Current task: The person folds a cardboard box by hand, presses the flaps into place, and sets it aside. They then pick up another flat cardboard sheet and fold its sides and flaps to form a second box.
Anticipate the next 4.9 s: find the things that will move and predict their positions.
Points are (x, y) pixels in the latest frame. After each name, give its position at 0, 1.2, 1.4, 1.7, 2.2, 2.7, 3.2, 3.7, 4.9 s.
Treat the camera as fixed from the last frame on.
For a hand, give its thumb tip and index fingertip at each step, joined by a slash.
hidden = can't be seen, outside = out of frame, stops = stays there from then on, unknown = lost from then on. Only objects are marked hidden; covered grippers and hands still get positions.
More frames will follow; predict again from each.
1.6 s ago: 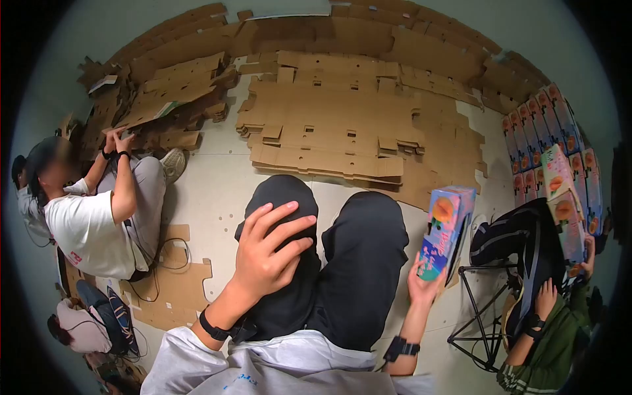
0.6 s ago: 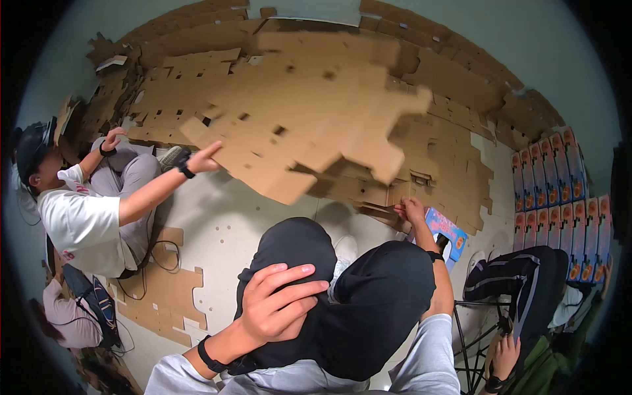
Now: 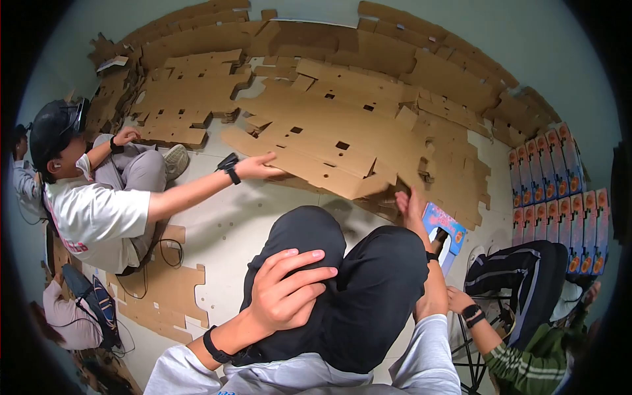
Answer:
peach-print fold-up cardboard box: (331, 133) (439, 228) (409, 231) (375, 213) (371, 210) (341, 216) (345, 212) (357, 194) (388, 223)
left hand: (309, 287)/(318, 290) (296, 226)/(298, 208) (246, 259)/(247, 251) (203, 321)/(209, 312) (323, 322)/(317, 303) (225, 314)/(231, 310) (194, 330)/(198, 316) (249, 359)/(281, 337) (314, 353)/(324, 347)
right hand: (414, 185)/(410, 188) (462, 362)/(480, 316) (365, 390)/(367, 385) (329, 393)/(327, 390) (293, 370)/(293, 370) (408, 348)/(430, 338) (401, 335)/(405, 319) (396, 344)/(399, 339) (418, 384)/(425, 375)

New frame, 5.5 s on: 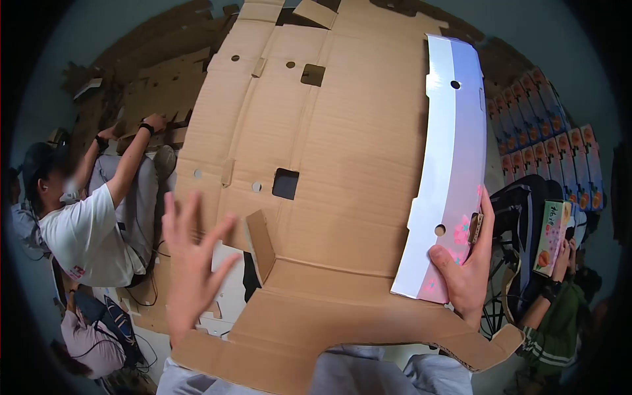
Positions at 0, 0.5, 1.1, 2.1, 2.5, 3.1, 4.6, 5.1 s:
peach-print fold-up cardboard box: (355, 168) (356, 168) (359, 158) (372, 174) (384, 173) (388, 173) (390, 172) (397, 174)
left hand: (228, 257)/(227, 218) (195, 276)/(144, 209) (271, 321)/(307, 328) (282, 325)/(315, 304) (327, 306)/(265, 248) (327, 304)/(269, 247) (275, 308)/(255, 230) (281, 281)/(210, 216)
right hand: (432, 248)/(476, 188) (433, 248)/(480, 191) (421, 250)/(471, 179) (427, 252)/(473, 219) (449, 254)/(470, 232) (474, 224)/(469, 196) (489, 265)/(475, 221) (476, 252)/(481, 215)

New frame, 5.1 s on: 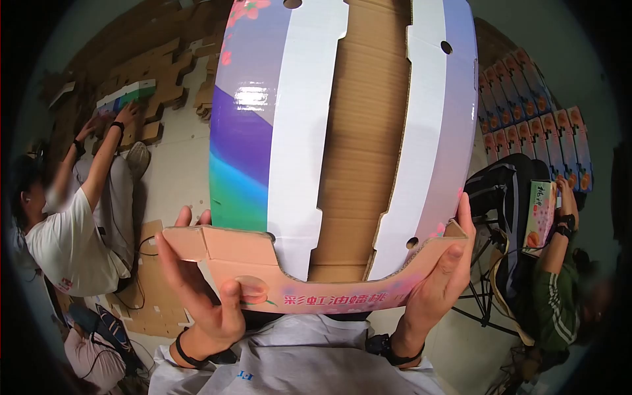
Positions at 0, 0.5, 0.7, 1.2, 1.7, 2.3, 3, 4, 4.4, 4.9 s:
peach-print fold-up cardboard box: (360, 158) (384, 158) (377, 152) (376, 166) (337, 178) (340, 208) (349, 229) (349, 208) (327, 267) (343, 254)
left hand: (235, 286)/(163, 218) (232, 253)/(217, 216) (218, 198)/(210, 171) (260, 277)/(238, 244) (286, 340)/(279, 337) (305, 313)/(336, 307) (294, 216)/(269, 189) (234, 126)/(232, 72) (199, 164)/(209, 161) (207, 170)/(228, 114)
right hand: (460, 244)/(465, 200) (466, 262)/(469, 229) (450, 237)/(458, 217) (416, 286)/(434, 271) (336, 340)/(352, 344) (382, 285)/(407, 247) (411, 239)/(448, 195) (451, 137)/(457, 113) (495, 193)/(444, 157) (478, 192)/(464, 195)

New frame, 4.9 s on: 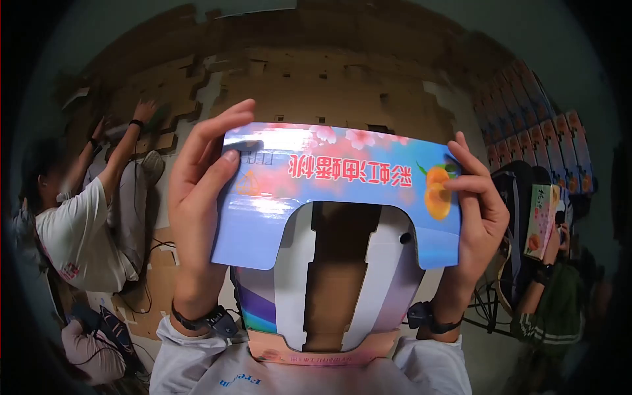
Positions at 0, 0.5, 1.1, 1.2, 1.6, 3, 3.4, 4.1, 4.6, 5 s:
peach-print fold-up cardboard box: (341, 232) (341, 233) (333, 241) (334, 240) (332, 240) (331, 242) (329, 240) (335, 235) (341, 234) (351, 241)
left hand: (234, 161)/(251, 120) (228, 172)/(259, 160) (230, 184)/(259, 168) (230, 184)/(256, 168) (325, 271)/(352, 260) (341, 266)/(341, 264) (312, 285)/(314, 278) (316, 322)/(308, 297) (311, 304)/(317, 272) (255, 277)/(241, 231)
right hand: (461, 185)/(446, 186) (456, 201)/(436, 209) (442, 204)/(443, 189) (446, 204)/(459, 190) (441, 215)/(435, 233) (429, 215)/(455, 197) (347, 259)/(356, 263) (330, 293)/(351, 269) (330, 321)/(328, 277) (420, 302)/(439, 249)

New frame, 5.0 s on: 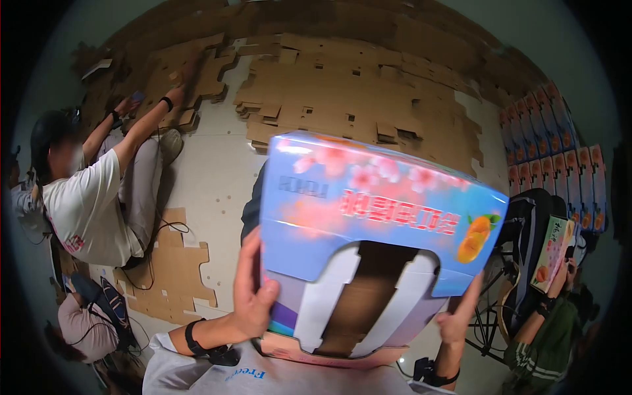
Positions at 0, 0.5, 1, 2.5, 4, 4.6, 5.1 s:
peach-print fold-up cardboard box: (375, 252) (465, 246) (440, 246) (555, 250) stops
peach-print fold-up cardboard sheet: (334, 97) (334, 97) (334, 97) (365, 157) (371, 181) (371, 178) (375, 154)
left hand: (275, 282)/(264, 230) (357, 236)/(358, 203) (322, 211)/(321, 198) (268, 179)/(279, 162) (269, 253)/(285, 224) (283, 245)/(297, 205) (301, 272)/(320, 257)
right hand: (433, 323)/(459, 271) (494, 264)/(473, 245) (422, 231)/(416, 231) (306, 311)/(302, 305) (427, 274)/(437, 247) (418, 267)/(445, 235) (447, 298)/(455, 274)

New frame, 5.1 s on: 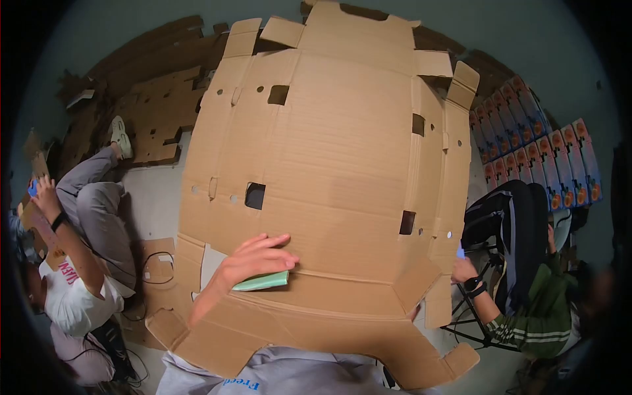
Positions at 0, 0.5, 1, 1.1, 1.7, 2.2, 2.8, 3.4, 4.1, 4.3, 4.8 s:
peach-print fold-up cardboard sheet: (336, 173) (338, 176) (332, 178) (332, 179) (325, 179) (325, 174) (316, 177) (318, 178) (324, 178) (329, 165) (352, 167)
left hand: (280, 282)/(295, 268) (284, 267)/(294, 254) (288, 267)/(297, 252) (287, 268)/(296, 254) (289, 282)/(296, 258) (289, 262)/(295, 241) (160, 269)/(171, 240) (256, 322)/(253, 297) (257, 311)/(283, 281) (264, 313)/(255, 254) (277, 255)/(230, 194)
right hand: (426, 296)/(431, 272) (462, 301)/(478, 281) (386, 320)/(377, 289) (383, 320)/(374, 295) (347, 293)/(344, 286) (387, 273)/(424, 218) (384, 274)/(421, 221) (377, 277)/(413, 223) (380, 266)/(402, 217) (380, 264)/(407, 221) (460, 257)/(444, 216)

